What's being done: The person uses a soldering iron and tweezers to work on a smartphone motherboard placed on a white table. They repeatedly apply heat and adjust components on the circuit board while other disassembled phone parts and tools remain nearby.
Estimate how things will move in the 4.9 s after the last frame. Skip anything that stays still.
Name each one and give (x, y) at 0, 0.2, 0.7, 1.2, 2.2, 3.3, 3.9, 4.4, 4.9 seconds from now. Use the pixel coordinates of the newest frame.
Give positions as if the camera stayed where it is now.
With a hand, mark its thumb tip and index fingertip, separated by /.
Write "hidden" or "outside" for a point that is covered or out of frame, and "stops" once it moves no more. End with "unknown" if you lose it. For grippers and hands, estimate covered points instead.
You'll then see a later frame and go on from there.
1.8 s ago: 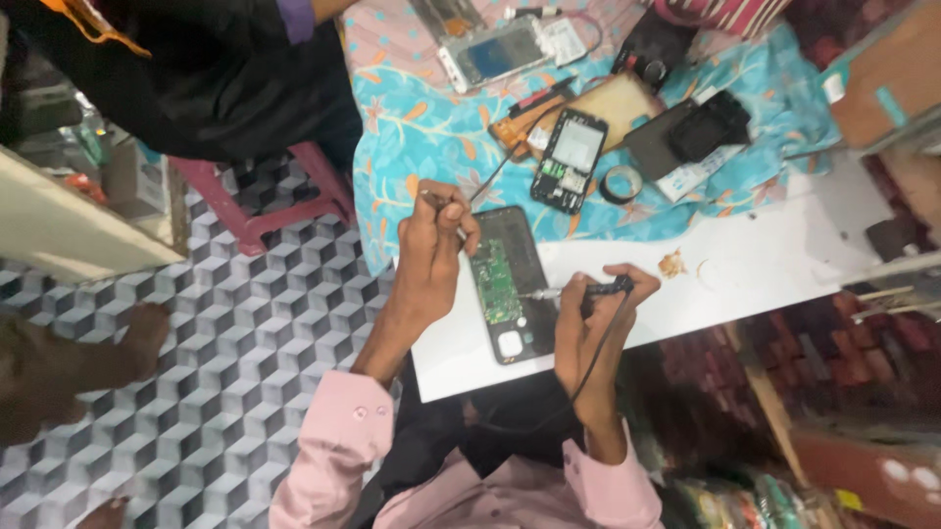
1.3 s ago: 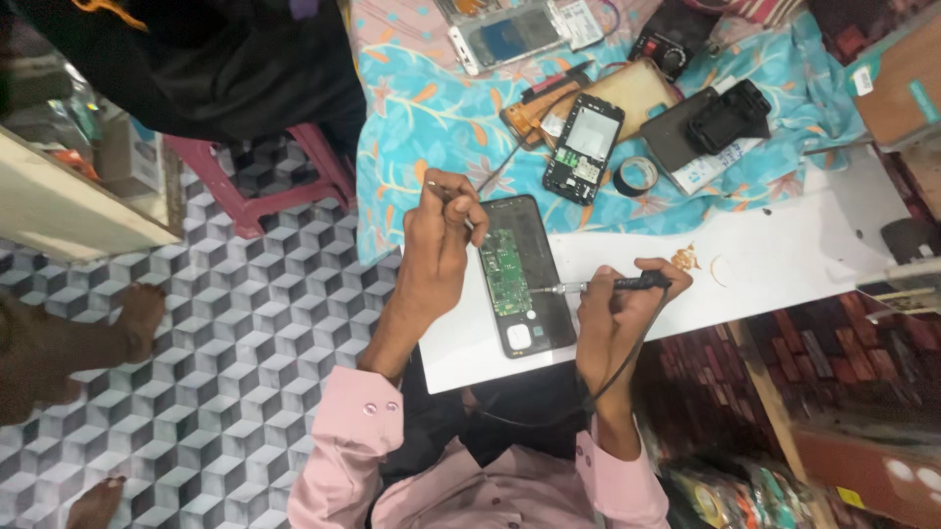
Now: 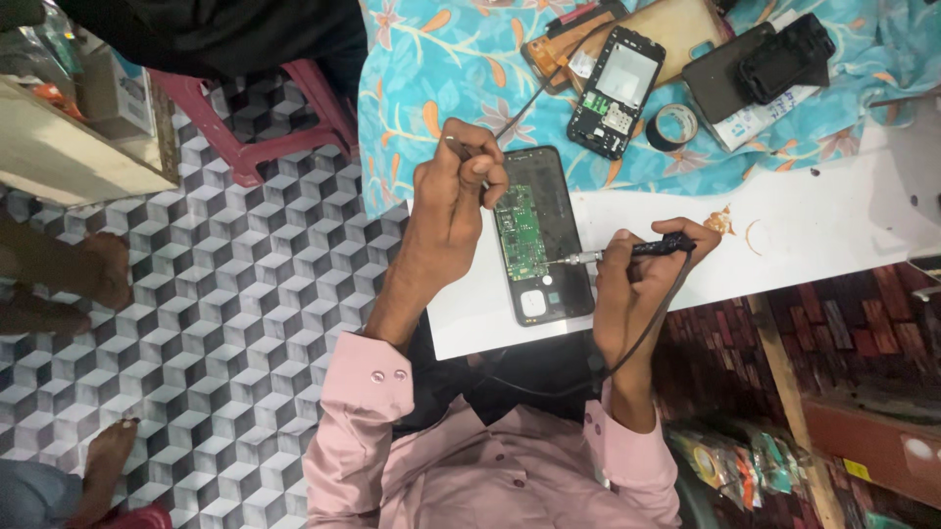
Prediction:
left hand: (485, 148)/(494, 158) (486, 151)/(495, 160) (481, 146)/(492, 163) (478, 150)/(491, 167) (482, 156)/(493, 170) (478, 153)/(492, 169) (477, 150)/(492, 159) (482, 149)/(495, 162) (484, 163)/(494, 178)
right hand: (620, 232)/(658, 221) (616, 233)/(656, 227) (618, 231)/(653, 226) (610, 233)/(648, 228) (612, 236)/(646, 235) (605, 235)/(633, 236) (612, 242)/(646, 236) (616, 247)/(641, 249) (615, 242)/(652, 240)

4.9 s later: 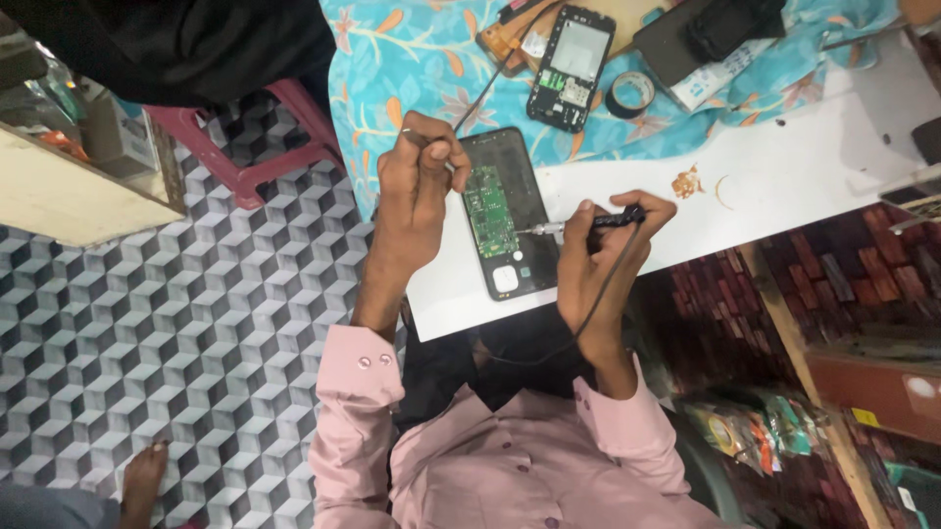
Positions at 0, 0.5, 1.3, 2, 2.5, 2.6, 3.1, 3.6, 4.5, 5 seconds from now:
black-handled soldering iron: (582, 223) (590, 214) (588, 224) (584, 216) (582, 215) (582, 214) (585, 195) (575, 207) stops
left hand: (439, 137)/(453, 152) (435, 142)/(447, 162) (437, 143)/(446, 155) (438, 131)/(441, 121) (433, 132)/(446, 101) (433, 128)/(448, 108) (435, 143)/(450, 162) (435, 138)/(451, 162) (438, 135)/(452, 162) (439, 141)/(453, 169)
right hand: (581, 204)/(615, 197) (579, 200)/(626, 185) (582, 204)/(622, 198) (573, 197)/(620, 192) (572, 200)/(617, 193) (571, 200)/(613, 192) (570, 184)/(621, 168) (565, 194)/(611, 182) (564, 195)/(609, 183) (559, 198)/(608, 190)

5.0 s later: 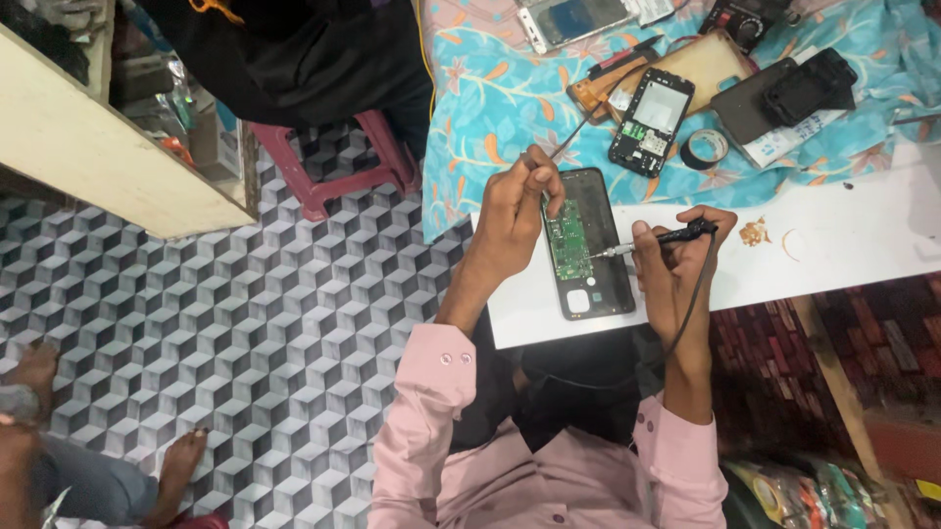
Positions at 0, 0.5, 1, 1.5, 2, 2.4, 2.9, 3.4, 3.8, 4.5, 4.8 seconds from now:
black-handled soldering iron: (653, 241) (655, 239) (652, 237) (653, 231) (651, 227) (653, 224) (641, 221) (639, 212) (634, 215) (637, 198) (637, 203)
right hand: (637, 226)/(685, 222) (639, 223)/(686, 219) (643, 220)/(682, 215) (643, 212)/(687, 212) (642, 209)/(685, 211) (646, 206)/(684, 205) (629, 208)/(671, 203) (626, 199)/(673, 190) (622, 202)/(661, 201) (630, 189)/(674, 184) (632, 190)/(674, 190)

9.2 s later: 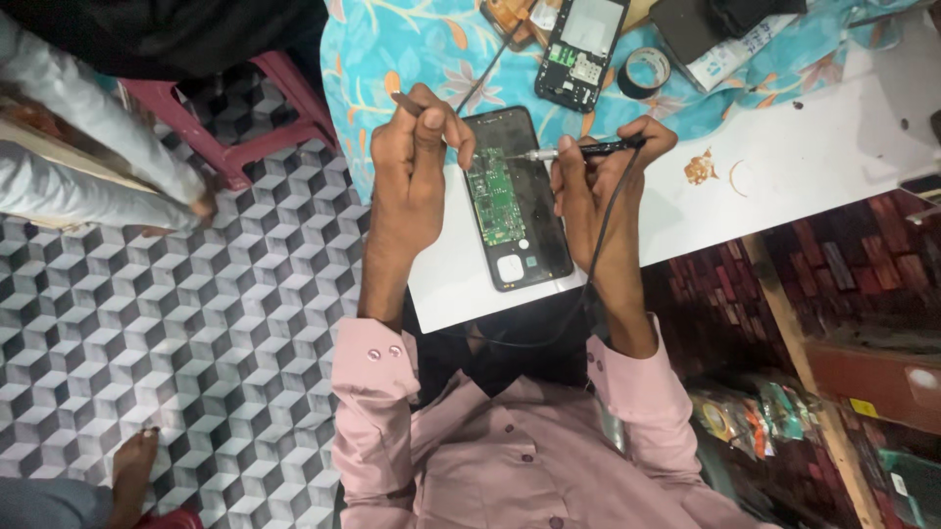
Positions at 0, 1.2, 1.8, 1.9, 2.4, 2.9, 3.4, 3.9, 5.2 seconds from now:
metal tweezers: (428, 122) (426, 122) (422, 129) (422, 124) (428, 126) (445, 134) (445, 126) (433, 115) (451, 142)
left hand: (433, 107)/(452, 140) (429, 105)/(448, 140) (427, 111)/(446, 145) (427, 109)/(445, 143) (437, 109)/(457, 127) (451, 118)/(442, 80) (449, 113)/(445, 66) (438, 102)/(434, 47) (457, 127)/(458, 90)
right hand: (565, 136)/(611, 134) (567, 143)/(612, 139) (558, 154)/(604, 145) (554, 153)/(600, 140) (549, 154)/(595, 141) (554, 154)/(606, 143) (557, 152)/(610, 143) (552, 152)/(604, 143) (553, 162)/(615, 140)

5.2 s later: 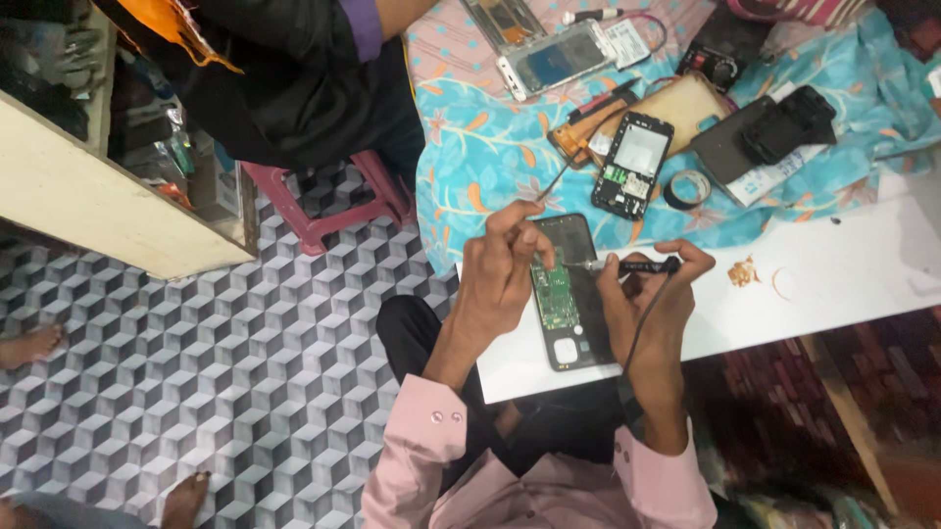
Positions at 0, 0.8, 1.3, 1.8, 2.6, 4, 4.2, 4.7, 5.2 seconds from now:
right hand: (606, 259)/(662, 246) (619, 259)/(669, 249) (625, 249)/(672, 242) (621, 253)/(670, 245) stops

